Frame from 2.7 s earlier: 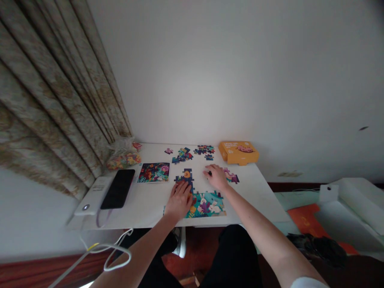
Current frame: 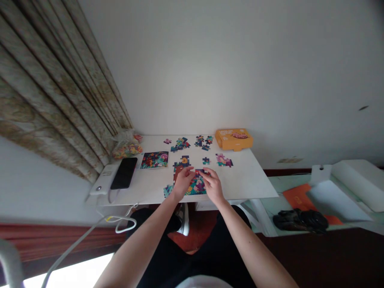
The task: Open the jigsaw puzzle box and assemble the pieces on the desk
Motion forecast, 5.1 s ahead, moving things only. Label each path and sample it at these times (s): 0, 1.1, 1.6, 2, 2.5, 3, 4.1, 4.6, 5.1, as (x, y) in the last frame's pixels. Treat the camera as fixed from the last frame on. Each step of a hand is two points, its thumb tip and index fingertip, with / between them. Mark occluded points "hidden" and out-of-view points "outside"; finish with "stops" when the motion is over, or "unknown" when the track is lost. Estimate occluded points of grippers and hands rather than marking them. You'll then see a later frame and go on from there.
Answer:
purple and blue puzzle piece: (199, 171) (200, 175) (200, 175) (200, 174) (198, 175) (195, 174) (175, 164) stops
left hand: (196, 171)/(193, 169) (169, 196)/(173, 192) (166, 197)/(173, 192) (169, 200)/(175, 193) (182, 191)/(185, 181) (183, 178)/(181, 172) (176, 163)/(176, 161) (179, 170)/(181, 165) (182, 173)/(182, 166)
right hand: (204, 177)/(197, 172) (202, 176)/(204, 171) (201, 177)/(203, 172) (202, 177)/(203, 171) (200, 177)/(202, 171) (194, 175)/(192, 173) (187, 180)/(186, 170) stops

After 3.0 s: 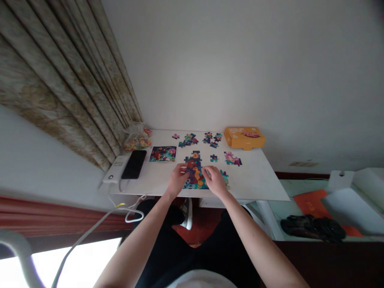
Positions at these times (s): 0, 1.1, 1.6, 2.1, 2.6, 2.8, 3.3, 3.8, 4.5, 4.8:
purple and blue puzzle piece: (202, 170) (182, 159) stops
dark multicolored puzzle piece: (208, 135) (208, 135) (208, 135) (208, 135) (208, 135) (208, 135) (208, 135) (208, 135) (198, 133) (198, 133)
left hand: (190, 173)/(188, 167) (183, 158)/(183, 156) (186, 165)/(189, 160) (189, 168)/(189, 161) (207, 179)/(206, 169) (206, 180)/(205, 170) (204, 173)/(204, 164) (218, 142)/(218, 139) (198, 136)/(201, 133) (197, 137)/(197, 133)
right hand: (201, 171)/(199, 169) (194, 175)/(193, 166) (194, 175)/(193, 166) (194, 176)/(193, 166) (211, 161)/(209, 158) (210, 161)/(209, 156) (232, 159)/(232, 156) stops

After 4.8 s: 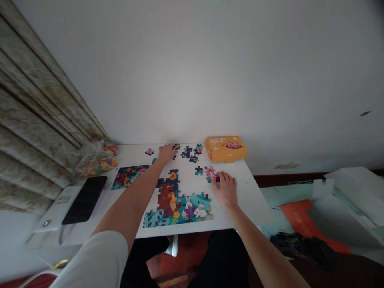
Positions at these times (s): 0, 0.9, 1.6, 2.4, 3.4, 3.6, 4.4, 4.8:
dark multicolored puzzle piece: (176, 146) (181, 143) (190, 188) (184, 180) (181, 182) (182, 182) hidden hidden
left hand: (176, 151)/(175, 146) (183, 145)/(181, 142) (189, 191)/(186, 183) (179, 197)/(177, 187) (178, 197)/(179, 187) (178, 197)/(179, 187) (186, 191)/(189, 183) (185, 191)/(188, 184)
right hand: (214, 178)/(216, 173) (214, 177)/(216, 173) (203, 181)/(204, 174) (185, 180)/(184, 176) (184, 179)/(184, 177) (185, 178)/(184, 176) (202, 193)/(200, 191) (199, 176)/(197, 167)

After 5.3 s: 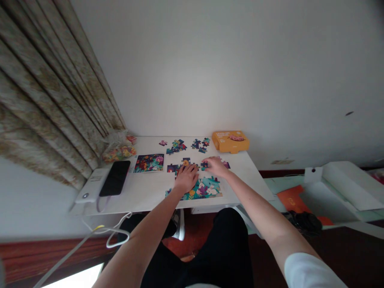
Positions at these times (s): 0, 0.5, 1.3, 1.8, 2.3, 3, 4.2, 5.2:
light pink puzzle piece: (217, 159) (217, 159) (217, 161) (212, 163) stops
dark magenta puzzle piece: (226, 165) (226, 165) (224, 168) (220, 169) (220, 171) (230, 168) (232, 170) (229, 171)
left hand: (197, 174)/(199, 169) (197, 175)/(199, 169) (198, 171)/(199, 168) (198, 169)/(201, 166) (198, 169)/(201, 166) (197, 169)/(200, 167) (198, 173)/(202, 169) (207, 174)/(212, 171)
right hand: (205, 170)/(201, 163) (202, 169)/(199, 167) (219, 171)/(217, 165) (216, 172)/(213, 168) (214, 175)/(213, 170) (225, 172)/(223, 167) (208, 169)/(205, 165) (225, 174)/(222, 165)

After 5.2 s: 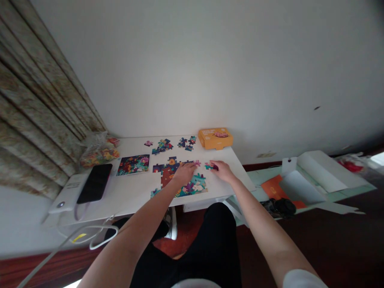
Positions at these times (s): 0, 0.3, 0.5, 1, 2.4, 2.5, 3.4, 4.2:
pink and teal puzzle piece: (209, 166) (208, 166) (207, 167) (204, 167) (199, 166) stops
left hand: (193, 171)/(198, 168) (191, 170)/(197, 166) (189, 169)/(195, 164) (194, 176)/(193, 169) (198, 179)/(199, 172) stops

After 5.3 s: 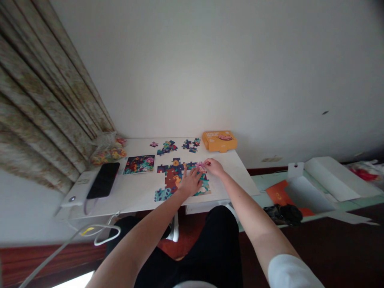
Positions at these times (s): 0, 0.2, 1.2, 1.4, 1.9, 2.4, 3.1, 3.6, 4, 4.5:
dark magenta puzzle piece: hidden hidden hidden (215, 169) (211, 172) (208, 172) stops
left hand: (202, 180)/(203, 173) (202, 180)/(203, 173) (204, 180)/(205, 172) (205, 181)/(207, 173) (207, 185)/(206, 176) (207, 185)/(207, 175) (206, 183)/(207, 175) (205, 180)/(207, 174) (189, 164)/(192, 160) (155, 146)/(153, 142)
right hand: (203, 166)/(203, 166) (203, 166)/(203, 166) (209, 163)/(205, 163) (213, 165)/(210, 163) (210, 171)/(209, 167) (207, 170)/(204, 169) (208, 172)/(204, 169) (209, 172)/(205, 170) (209, 171)/(206, 169) (211, 168)/(209, 167)

